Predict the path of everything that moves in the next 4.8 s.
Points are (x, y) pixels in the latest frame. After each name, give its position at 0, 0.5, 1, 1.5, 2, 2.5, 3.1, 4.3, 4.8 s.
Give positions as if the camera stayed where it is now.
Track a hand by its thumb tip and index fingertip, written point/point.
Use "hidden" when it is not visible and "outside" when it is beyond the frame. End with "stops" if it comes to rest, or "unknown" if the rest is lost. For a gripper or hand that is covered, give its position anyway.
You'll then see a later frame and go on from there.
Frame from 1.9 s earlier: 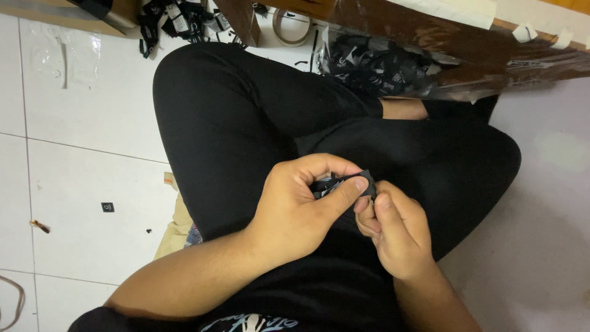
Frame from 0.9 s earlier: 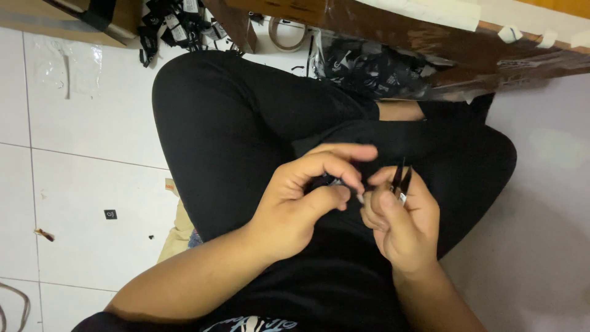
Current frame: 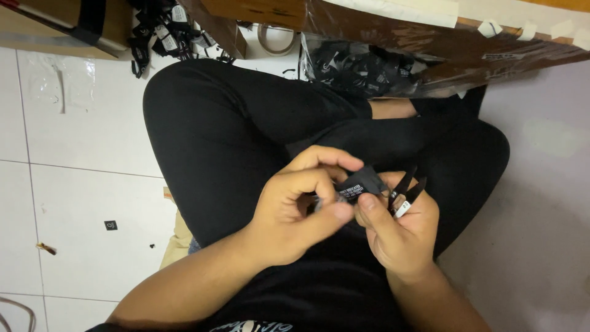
bundle of black fabric labels: (354, 186) (348, 188) (358, 184) (363, 185) (357, 184) (353, 190) (350, 196) (343, 194) (343, 192)
black thread snips: (405, 195) (405, 194) (402, 191) (402, 191) (398, 190) (404, 200) (414, 204) (414, 196) (414, 196)
left hand: (349, 215)/(328, 220) (348, 199)/(351, 176) (350, 194)/(350, 182) (349, 197)/(349, 198) (348, 200)/(350, 195) (347, 200)/(341, 176) (346, 197)/(344, 168) (350, 198)/(354, 190) (354, 199)/(355, 188)
right hand: (367, 202)/(367, 189) (367, 204)/(369, 190) (368, 201)/(365, 188) (367, 202)/(362, 194) (365, 202)/(363, 193) (360, 201)/(375, 170) (365, 202)/(377, 188) (372, 198)/(373, 187) (372, 197)/(372, 193)

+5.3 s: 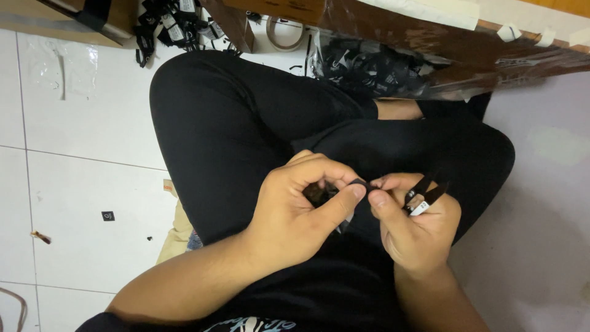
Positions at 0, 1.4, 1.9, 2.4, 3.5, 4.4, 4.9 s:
bundle of black fabric labels: (347, 191) (339, 189) (338, 189) (338, 189) (333, 181) stops
black thread snips: (422, 196) (414, 192) (416, 192) (410, 189) (374, 198) (367, 195) (368, 195)
left hand: (358, 196)/(359, 192) (351, 197)/(354, 187) (354, 198)/(355, 183) (351, 195)/(352, 186) (343, 187)/(344, 188) stops
right hand: (376, 196)/(382, 188) (371, 196)/(374, 190) (373, 196)/(374, 189) (372, 196)/(370, 185) (382, 205)/(351, 203) stops

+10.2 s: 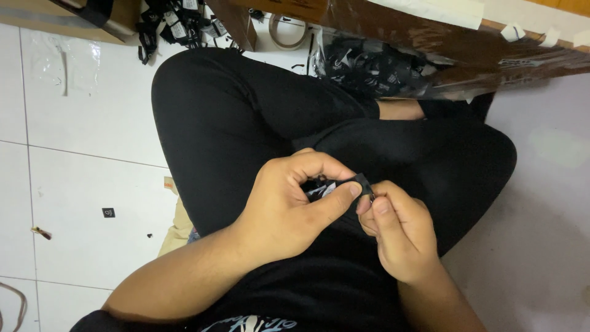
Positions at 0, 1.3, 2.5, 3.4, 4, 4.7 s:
bundle of black fabric labels: (340, 184) (340, 186) (363, 188) (360, 193) (361, 197) (343, 200)
black thread snips: (372, 196) (376, 194) (417, 180) (406, 200) (410, 198) (394, 185)
left hand: (352, 195)/(354, 189) (350, 196)/(353, 189) (361, 214)/(370, 211) (362, 206)/(351, 197) (360, 205)/(362, 178) (346, 207)/(346, 174)
right hand: (379, 200)/(359, 211) (384, 199)/(361, 214) (401, 199)/(392, 172) (376, 209)/(381, 207) (385, 212)/(387, 200) (363, 192)/(369, 174)

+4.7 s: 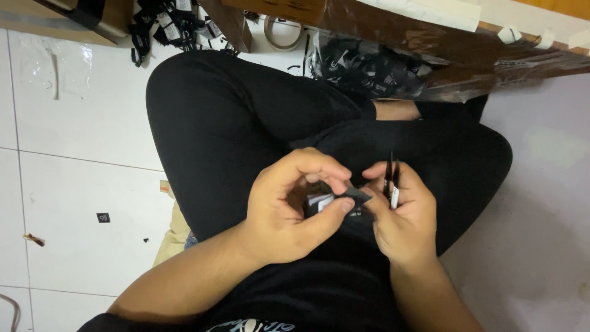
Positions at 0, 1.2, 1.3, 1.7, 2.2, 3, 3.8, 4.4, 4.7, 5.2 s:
bundle of black fabric labels: (341, 199) (332, 195) (332, 195) (333, 195) (333, 194) (334, 192) (332, 192) stops
black thread snips: (392, 184) (365, 201) (365, 201) (365, 199) (368, 197) (365, 203) (364, 197) (363, 200) (364, 198) (362, 202)
left hand: (344, 207)/(344, 174) (348, 192)/(338, 154) (350, 191)/(337, 153) (349, 191)/(338, 151) (347, 190)/(337, 151) (349, 189)/(332, 153) (347, 191)/(331, 150) (347, 189)/(331, 150) (345, 187)/(329, 149) (345, 187)/(326, 146)
right hand: (361, 191)/(367, 174) (379, 199)/(351, 215) (378, 199)/(350, 215) (373, 200)/(352, 214) (380, 196)/(354, 212) (376, 198)/(351, 211) (375, 197)/(350, 213) stops

